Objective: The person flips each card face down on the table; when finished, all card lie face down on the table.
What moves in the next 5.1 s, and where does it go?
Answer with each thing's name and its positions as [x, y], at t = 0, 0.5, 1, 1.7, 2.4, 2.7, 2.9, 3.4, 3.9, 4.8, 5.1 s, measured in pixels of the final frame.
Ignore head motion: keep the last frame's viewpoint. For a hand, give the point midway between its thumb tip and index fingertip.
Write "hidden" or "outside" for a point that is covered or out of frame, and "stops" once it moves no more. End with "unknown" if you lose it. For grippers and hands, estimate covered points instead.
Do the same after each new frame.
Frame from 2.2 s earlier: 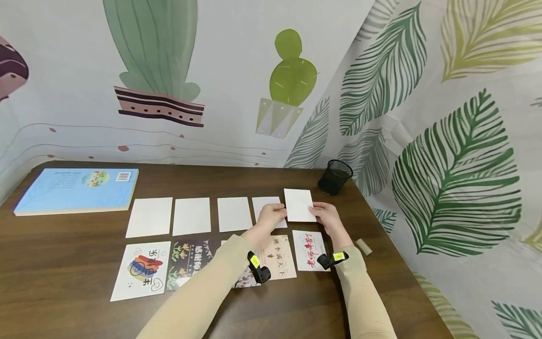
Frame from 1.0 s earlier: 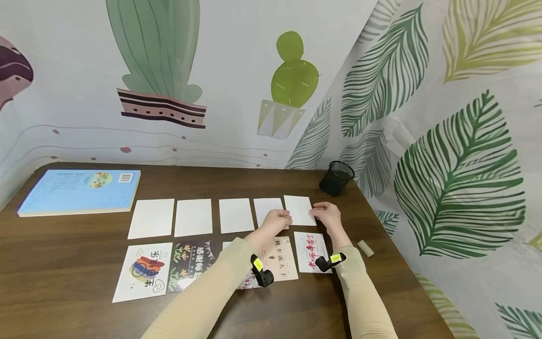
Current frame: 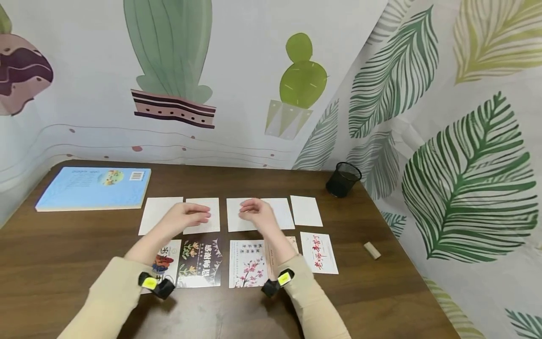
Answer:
white card with colorful cartoon: [157, 265] [157, 265] [157, 265] [152, 268] [151, 259] [152, 257] [156, 252] [156, 249] [148, 250] [147, 253] [148, 256]
left hand: [209, 213] [169, 232] [160, 249] [158, 255] [155, 243] [155, 234] [148, 221] [158, 238] [153, 238] [133, 246] [132, 248]
right hand: [240, 211] [192, 232] [178, 240] [177, 240] [160, 254] [161, 252] [164, 248] [159, 244] [152, 246] [169, 246] [170, 249]

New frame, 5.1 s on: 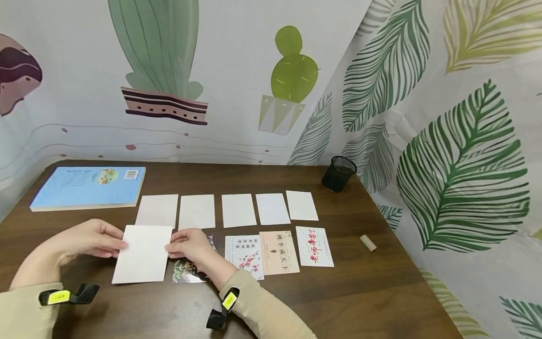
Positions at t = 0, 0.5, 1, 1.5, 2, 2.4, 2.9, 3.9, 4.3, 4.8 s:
dark purple illustrated card: [195, 260] [195, 260] [195, 260] [195, 260] [195, 260] [195, 255] [194, 255] [192, 256] [194, 254] [190, 234]
left hand: [127, 246] [127, 244] [128, 248] [126, 249] [154, 235] [174, 235] [176, 236] [174, 236] [176, 234] [190, 222]
right hand: [165, 246] [166, 249] [169, 246] [169, 244] [184, 240] [214, 238] [216, 241] [209, 239] [209, 237] [201, 218]

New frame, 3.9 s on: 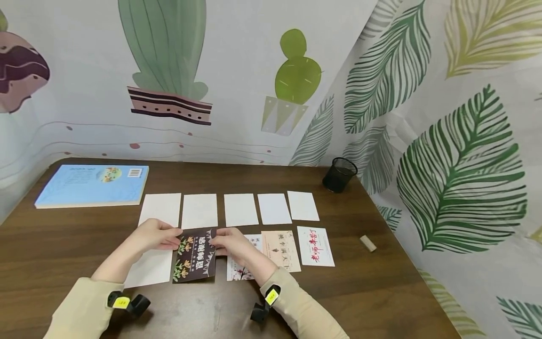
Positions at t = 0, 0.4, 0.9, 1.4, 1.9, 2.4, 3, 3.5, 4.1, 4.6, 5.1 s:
dark purple illustrated card: [196, 254] [198, 252] [195, 232] [189, 228] [196, 228] [198, 239] [198, 251] stops
left hand: [178, 235] [180, 232] [194, 220] [192, 218] [182, 222] [181, 229] [181, 238] [180, 240] [191, 234] [233, 238] [240, 246]
right hand: [212, 238] [212, 235] [205, 217] [190, 212] [211, 214] [217, 226] [217, 237] [217, 237] [228, 230] [252, 226] [251, 225]

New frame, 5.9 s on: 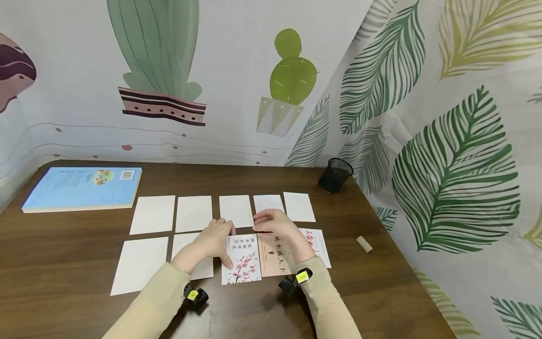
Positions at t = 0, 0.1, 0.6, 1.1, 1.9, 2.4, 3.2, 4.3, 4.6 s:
card with pink blossoms: [240, 259] [240, 258] [239, 250] [238, 245] [241, 223] [239, 220] [242, 225] [239, 252] [238, 254]
left hand: [233, 254] [234, 252] [232, 241] [232, 236] [246, 221] [246, 217] [228, 221] [223, 237] [222, 238]
right hand: [253, 224] [253, 225] [249, 232] [247, 238] [246, 217] [242, 212] [258, 211] [253, 232] [253, 235]

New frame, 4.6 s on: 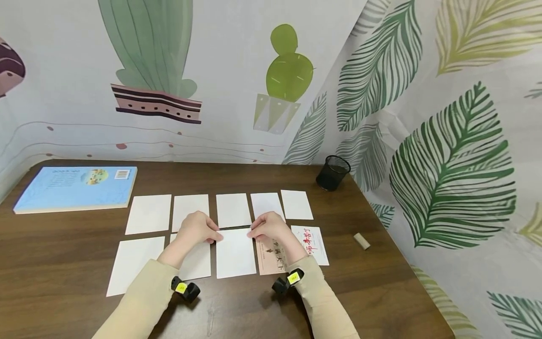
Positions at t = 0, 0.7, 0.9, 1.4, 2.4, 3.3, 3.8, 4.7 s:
peach card with black calligraphy: [274, 253] [274, 253] [274, 253] [274, 253] [276, 251] [274, 249] [272, 241] [251, 218]
left hand: [220, 237] [221, 230] [232, 229] [257, 236] [265, 239] [265, 240] [266, 231] [258, 214]
right hand: [251, 233] [255, 228] [261, 224] [284, 225] [288, 230] [277, 237] [275, 229] [252, 204]

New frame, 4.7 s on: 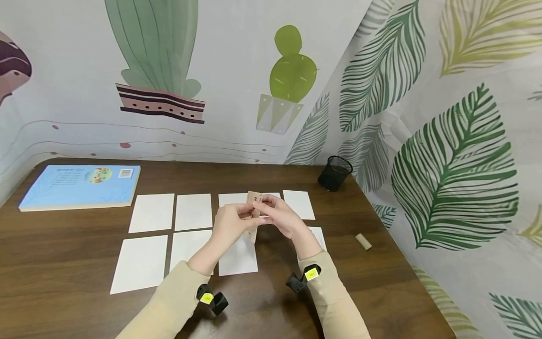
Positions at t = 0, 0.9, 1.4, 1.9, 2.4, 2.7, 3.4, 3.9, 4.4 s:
peach card with black calligraphy: [254, 218] [260, 217] [270, 233] [275, 242] stops
left hand: [261, 213] [248, 213] [255, 229] [257, 235] [259, 239] [260, 241] [269, 236] [286, 236] [304, 240]
right hand: [255, 204] [272, 209] [284, 226] [287, 234] [288, 236] [289, 238] [300, 229] [318, 224] [321, 230]

